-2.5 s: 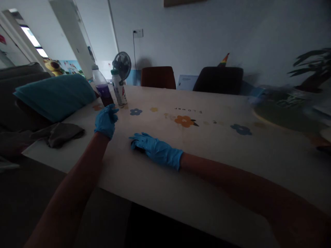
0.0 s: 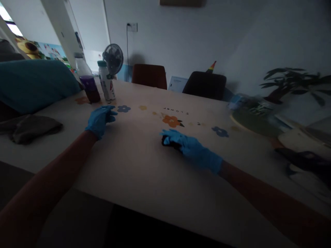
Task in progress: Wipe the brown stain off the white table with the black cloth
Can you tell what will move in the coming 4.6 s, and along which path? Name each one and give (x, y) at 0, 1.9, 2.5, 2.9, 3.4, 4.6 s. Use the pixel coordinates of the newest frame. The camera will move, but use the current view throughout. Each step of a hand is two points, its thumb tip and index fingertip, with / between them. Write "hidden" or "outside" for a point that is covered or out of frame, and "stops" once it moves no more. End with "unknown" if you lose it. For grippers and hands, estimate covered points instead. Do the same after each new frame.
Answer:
black cloth: (172, 143) hidden (193, 136) (158, 116) (177, 121) (151, 118)
left hand: (110, 109)/(113, 108) (113, 111)/(118, 109) (116, 109)/(123, 108) stops

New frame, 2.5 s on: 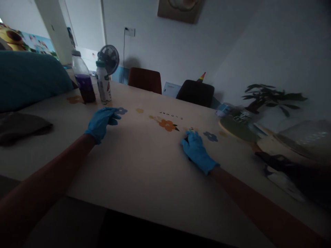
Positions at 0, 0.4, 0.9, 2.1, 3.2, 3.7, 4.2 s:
black cloth: (187, 140) (154, 120) (173, 125) (147, 121) (145, 143) (176, 132) (173, 132)
right hand: (180, 139)/(182, 133) (148, 113)/(152, 110) (169, 118)/(167, 116) (145, 117)/(141, 115) (143, 155)/(138, 144) (174, 125)/(171, 122) (168, 137)/(166, 130)

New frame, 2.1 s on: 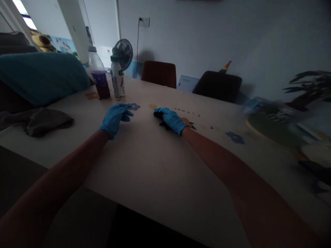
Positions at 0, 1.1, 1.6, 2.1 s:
black cloth: (161, 118) (158, 142) (192, 131) (189, 131)
right hand: (159, 114)/(154, 112) (156, 154)/(150, 142) (191, 124)/(187, 120) (183, 136)/(180, 128)

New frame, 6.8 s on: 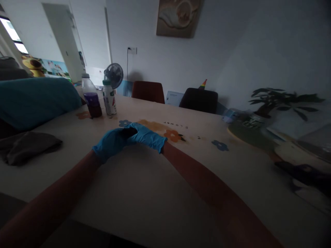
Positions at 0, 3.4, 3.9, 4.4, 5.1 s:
black cloth: (130, 132) hidden hidden hidden (186, 118)
left hand: (131, 132)/(133, 131) (126, 127)/(128, 126) stops

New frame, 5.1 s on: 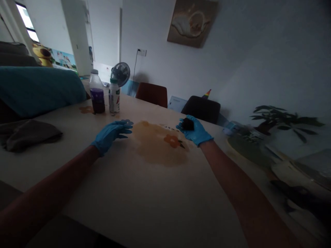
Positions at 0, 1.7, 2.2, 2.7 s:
black cloth: (188, 125) (162, 121) (164, 119) (176, 118)
right hand: (183, 115)/(187, 118) (155, 110)/(157, 116) (160, 109)/(163, 113) (172, 105)/(172, 109)

